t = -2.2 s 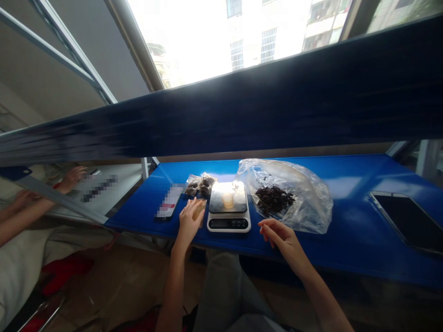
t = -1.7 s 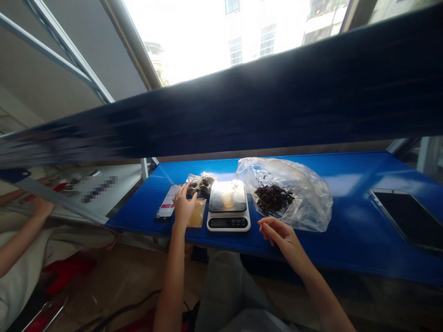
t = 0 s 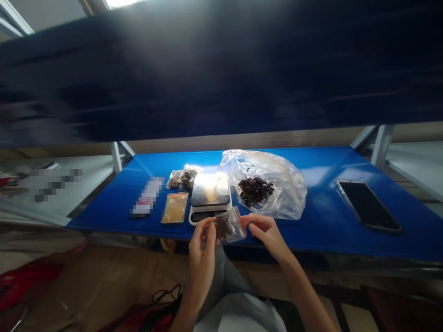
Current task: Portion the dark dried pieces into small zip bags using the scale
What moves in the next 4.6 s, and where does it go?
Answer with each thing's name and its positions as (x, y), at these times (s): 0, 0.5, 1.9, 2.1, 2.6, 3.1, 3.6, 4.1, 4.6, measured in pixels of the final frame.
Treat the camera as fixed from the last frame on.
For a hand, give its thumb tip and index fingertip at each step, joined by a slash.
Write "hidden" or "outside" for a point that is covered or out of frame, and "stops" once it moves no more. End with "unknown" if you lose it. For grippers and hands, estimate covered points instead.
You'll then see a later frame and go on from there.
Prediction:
small clear zip bag with red seal: (229, 226) (236, 233) (243, 230) (240, 226) (242, 223) (242, 223) (243, 219) (239, 219) (238, 221)
left hand: (214, 223)/(215, 221) (211, 225)/(223, 228) (243, 216)/(242, 233) (238, 215)/(238, 230) (241, 218)/(243, 233) (242, 217)/(243, 230) (244, 223)/(247, 232) (243, 224)/(244, 231) (241, 229)/(242, 236)
right hand: (244, 224)/(237, 221) (247, 222)/(244, 225) (245, 229)/(247, 234) (243, 229)/(246, 233) (241, 239)/(249, 229) (244, 230)/(247, 228) (245, 227)/(250, 226) (244, 228)/(244, 224) (242, 227)/(242, 234)

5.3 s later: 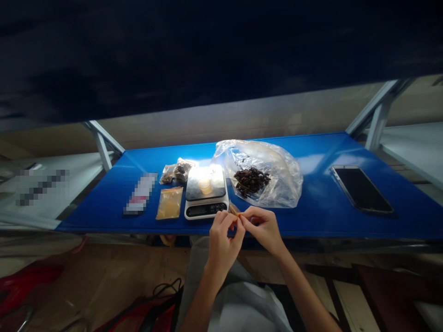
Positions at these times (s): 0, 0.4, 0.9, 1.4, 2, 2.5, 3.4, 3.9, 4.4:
small clear zip bag with red seal: (235, 212) (235, 213) (243, 212) (243, 209) (260, 152) (255, 150) (255, 154) (255, 159) (257, 155)
left hand: (237, 219)/(238, 233) (237, 220)/(237, 236) (232, 221)/(233, 238) (232, 213)/(239, 227) (240, 189)/(242, 185) (248, 145)/(247, 145) (246, 151)/(248, 152) (249, 152)/(249, 153) (247, 152)/(248, 149)
right hand: (239, 217)/(236, 220) (240, 215)/(238, 218) (252, 211)/(250, 213) (266, 210)/(256, 212) (260, 156)/(265, 141) (264, 146)/(263, 146) (264, 147)/(262, 149) (260, 150)/(260, 150) (267, 144)/(267, 147)

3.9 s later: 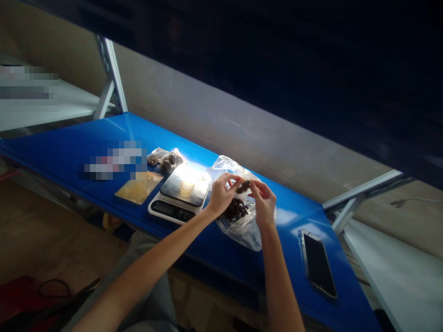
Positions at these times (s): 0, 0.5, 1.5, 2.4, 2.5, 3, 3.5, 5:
left hand: (241, 178)/(241, 180) (241, 177)/(242, 176) (240, 178)/(243, 178) (243, 180)/(243, 183) (244, 182)/(245, 184) (245, 182)/(245, 184) (247, 185)/(246, 187) (238, 178)/(239, 178)

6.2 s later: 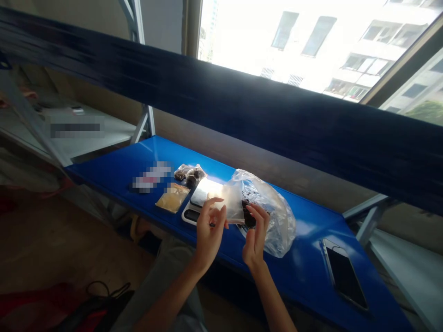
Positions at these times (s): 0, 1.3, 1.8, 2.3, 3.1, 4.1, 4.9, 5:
small clear zip bag with red seal: (233, 205) (223, 252) (225, 251) (220, 251) (221, 247) (221, 251) stops
left hand: (227, 207)/(224, 204) (221, 237)/(221, 245) (220, 245)/(217, 249) (213, 236)/(212, 242) (217, 236)/(218, 242) (219, 241)/(225, 243) (217, 236)/(212, 246) (218, 236)/(211, 247)
right hand: (249, 228)/(245, 208) (232, 236)/(229, 240) (235, 240)/(231, 246) (231, 232)/(231, 239) (230, 235)/(229, 241) (226, 241)/(224, 243) (225, 238)/(222, 245) (225, 237)/(221, 244)

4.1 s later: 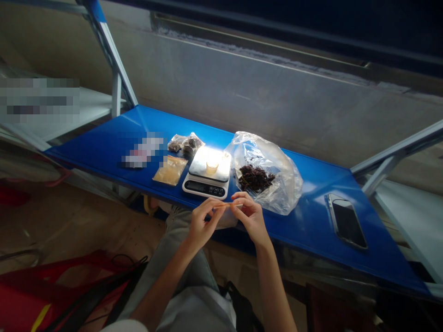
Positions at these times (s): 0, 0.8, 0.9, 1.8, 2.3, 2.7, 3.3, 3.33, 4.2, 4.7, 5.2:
small clear zip bag with red seal: (226, 215) (224, 215) (224, 214) (222, 216) (173, 168) (175, 169) (175, 171) stops
left hand: (224, 207)/(230, 208) (221, 202)/(218, 212) (221, 202)/(216, 213) (210, 198)/(221, 205) (165, 156)/(164, 154) (172, 159)/(172, 153) (171, 160)/(172, 156) (170, 160)/(172, 156) (160, 154)/(163, 155) (173, 150)/(174, 144) (172, 150)/(171, 146)
right hand: (230, 206)/(229, 208) (229, 204)/(226, 210) (229, 203)/(226, 209) (230, 212)/(236, 219) (232, 209)/(233, 215) (231, 209)/(232, 215) (230, 210)/(231, 216) (230, 210)/(231, 216) (229, 209)/(232, 216) (230, 206)/(231, 213) (230, 203)/(231, 211)

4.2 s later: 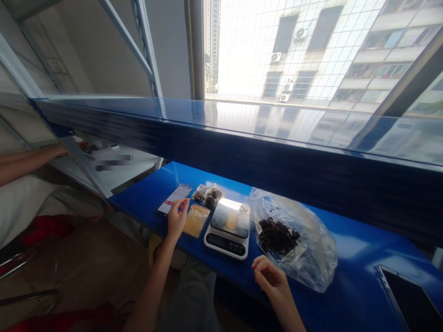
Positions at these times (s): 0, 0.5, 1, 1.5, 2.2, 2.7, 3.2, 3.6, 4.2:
left hand: (187, 201)/(189, 201) (198, 195)/(198, 190) (197, 195)/(196, 191) (195, 207)/(193, 204) (202, 217)/(197, 201) (204, 220)/(203, 206) (206, 217)/(203, 206) (197, 211)/(201, 205) (205, 191)/(203, 186)

